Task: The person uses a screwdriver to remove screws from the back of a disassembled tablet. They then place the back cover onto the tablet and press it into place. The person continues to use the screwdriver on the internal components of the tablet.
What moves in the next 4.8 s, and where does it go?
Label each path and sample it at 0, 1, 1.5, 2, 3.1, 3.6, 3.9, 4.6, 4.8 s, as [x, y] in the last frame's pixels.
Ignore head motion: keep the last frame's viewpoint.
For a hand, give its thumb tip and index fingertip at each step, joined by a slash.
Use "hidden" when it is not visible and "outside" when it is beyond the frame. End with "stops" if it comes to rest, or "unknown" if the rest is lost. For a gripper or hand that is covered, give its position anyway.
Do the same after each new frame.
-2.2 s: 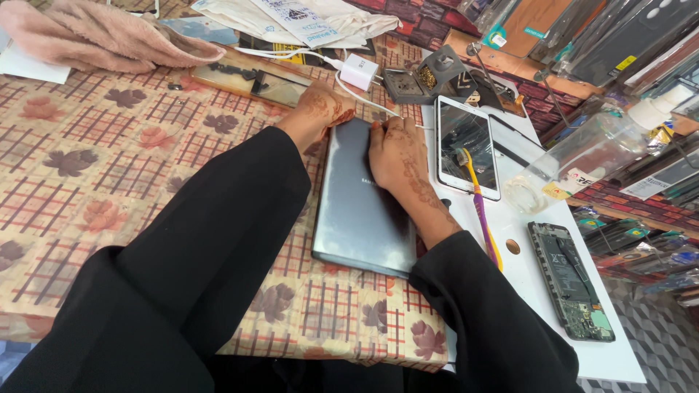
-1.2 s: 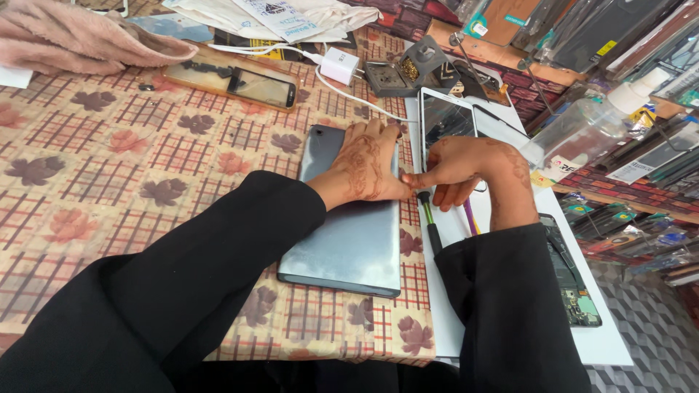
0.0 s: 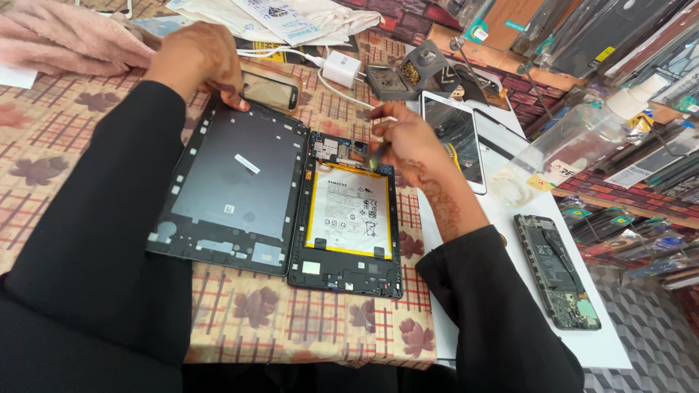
grey tablet back cover: [234, 183] [264, 221] stops
green and black screwdriver: [381, 152] [412, 155] [400, 125] [408, 139] [427, 116] [425, 116] [426, 116] [424, 115] [423, 108]
left hand: [241, 69]/[223, 52] [262, 77]/[238, 54] [246, 68]/[217, 40] [341, 152]/[337, 124] [356, 142]/[349, 134] [351, 136]/[348, 135] [355, 140]/[353, 132] [340, 149]/[351, 144] [346, 147]/[355, 147]
right hand: [379, 128]/[371, 113] [416, 136]/[420, 98] [390, 127]/[413, 68] [399, 141]/[428, 110] [414, 131]/[461, 74] [411, 132]/[458, 77] [410, 131]/[457, 74] [411, 131]/[457, 70] [411, 131]/[450, 70]

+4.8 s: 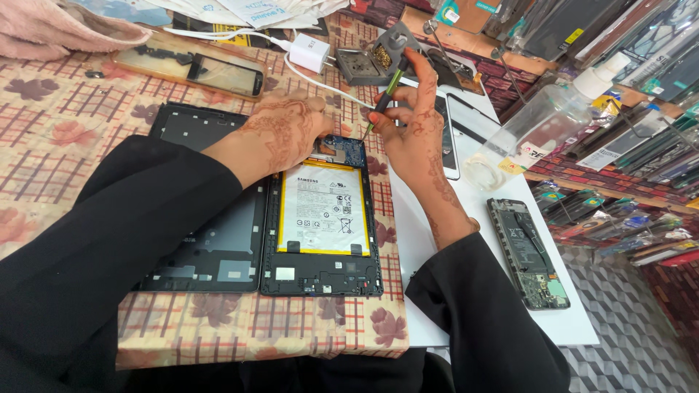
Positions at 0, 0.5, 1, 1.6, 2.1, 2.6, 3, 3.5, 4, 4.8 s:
left hand: [311, 137]/[320, 137] [299, 137]/[319, 128] [298, 138]/[319, 132] [294, 139]/[320, 134] [297, 142]/[316, 136] [299, 137]/[320, 137] [303, 140]/[311, 138] [303, 138]/[313, 137] [301, 145]/[314, 137] [305, 138]/[316, 127]

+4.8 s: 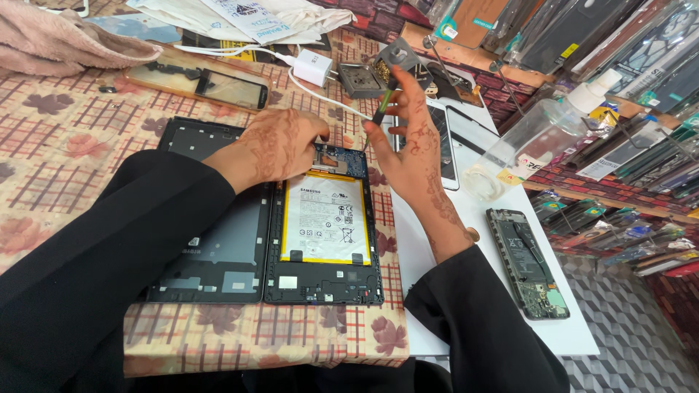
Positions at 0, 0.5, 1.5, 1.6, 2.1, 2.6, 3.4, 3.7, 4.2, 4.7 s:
green and black screwdriver: [382, 108] [380, 110] [384, 108] [384, 108] [389, 110] [383, 115] [371, 115] [368, 114] [357, 114] [359, 115]
left hand: [309, 148]/[319, 137] [321, 145]/[326, 134] [258, 142]/[267, 123] [260, 142]/[270, 125] [266, 131]/[277, 114] [335, 164]/[331, 142] [270, 147]/[269, 126] [264, 152]/[266, 132] [260, 144]/[265, 128] [252, 152]/[256, 140]
right hand: [372, 130]/[399, 70] [369, 133]/[394, 74] [371, 129]/[401, 70] [370, 130]/[403, 70] [380, 131]/[411, 75] [376, 127]/[423, 79] [366, 132]/[400, 83] [362, 132]/[394, 81] [347, 130]/[379, 82] [351, 132]/[378, 76]

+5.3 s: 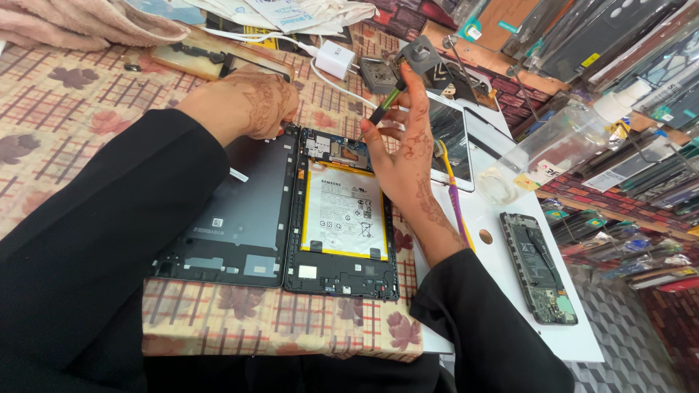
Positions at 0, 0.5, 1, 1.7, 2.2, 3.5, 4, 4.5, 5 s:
left hand: [276, 133]/[275, 117] [305, 127]/[304, 117] [330, 155]/[333, 128] [330, 156]/[336, 130] [326, 154]/[334, 131] [324, 152]/[330, 120] [332, 159]/[323, 129] [334, 179]/[328, 135] [330, 189]/[326, 139]
right hand: [370, 126]/[410, 70] [362, 123]/[410, 66] [359, 110]/[394, 54] [377, 108]/[417, 63] [378, 109]/[422, 65] [395, 114]/[422, 78] [386, 116]/[411, 82] [376, 113]/[409, 76] [368, 117]/[404, 74]

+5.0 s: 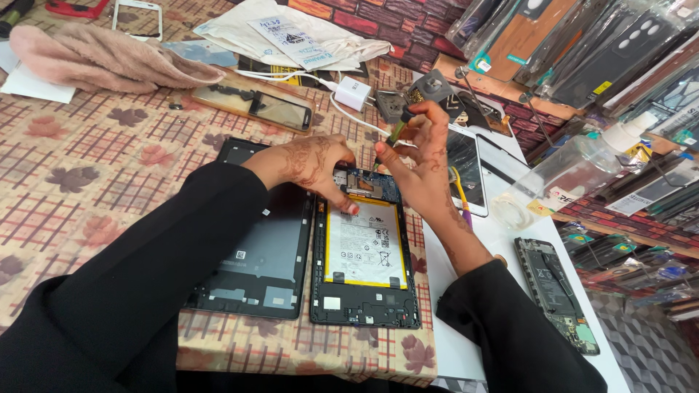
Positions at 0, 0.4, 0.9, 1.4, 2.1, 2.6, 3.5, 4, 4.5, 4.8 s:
green and black screwdriver: [394, 136] [391, 140] [395, 142] [392, 144] [394, 142] [396, 144] [396, 155] stops
left hand: [348, 215]/[344, 168] [338, 220]/[347, 168] [340, 219]/[346, 173] [355, 197]/[361, 175] [354, 198]/[361, 175] [359, 192]/[360, 176] [348, 187]/[352, 172] [318, 171]/[314, 152] [306, 176]/[304, 158] [302, 180]/[300, 164]
right hand: [383, 148]/[414, 109] [383, 153]/[414, 109] [386, 156]/[421, 106] [390, 161]/[415, 109] [394, 158]/[419, 109] [397, 157]/[424, 109] [399, 167]/[416, 115] stops

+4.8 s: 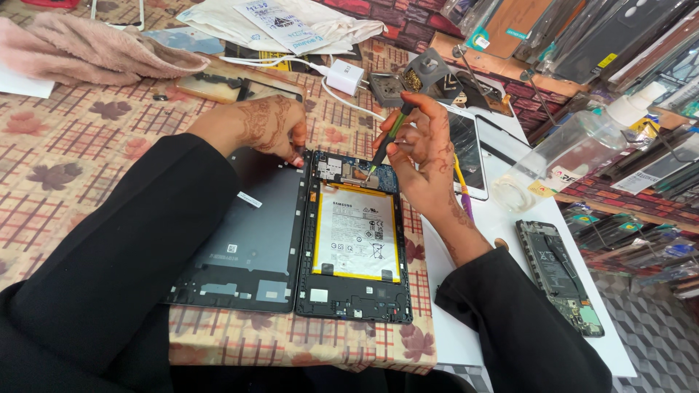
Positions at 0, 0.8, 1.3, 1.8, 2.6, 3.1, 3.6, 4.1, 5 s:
green and black screwdriver: [390, 139] [379, 142] [379, 138] [388, 138] [388, 139] [394, 135] [419, 123] [409, 126] [388, 130]
left hand: [296, 168]/[294, 152] [308, 168]/[307, 152] [355, 194]/[358, 166] [355, 199]/[360, 173] [355, 197]/[360, 173] [364, 188]/[362, 172] [359, 186]/[362, 180] [359, 194]/[362, 183] [282, 151]/[284, 140]
right hand: [391, 150]/[406, 95] [374, 150]/[390, 102] [372, 155]/[400, 91] [386, 150]/[407, 96] [390, 148]/[416, 93] [394, 140]/[428, 88] [424, 126]/[465, 89] [409, 129]/[448, 90] [385, 137]/[421, 105]

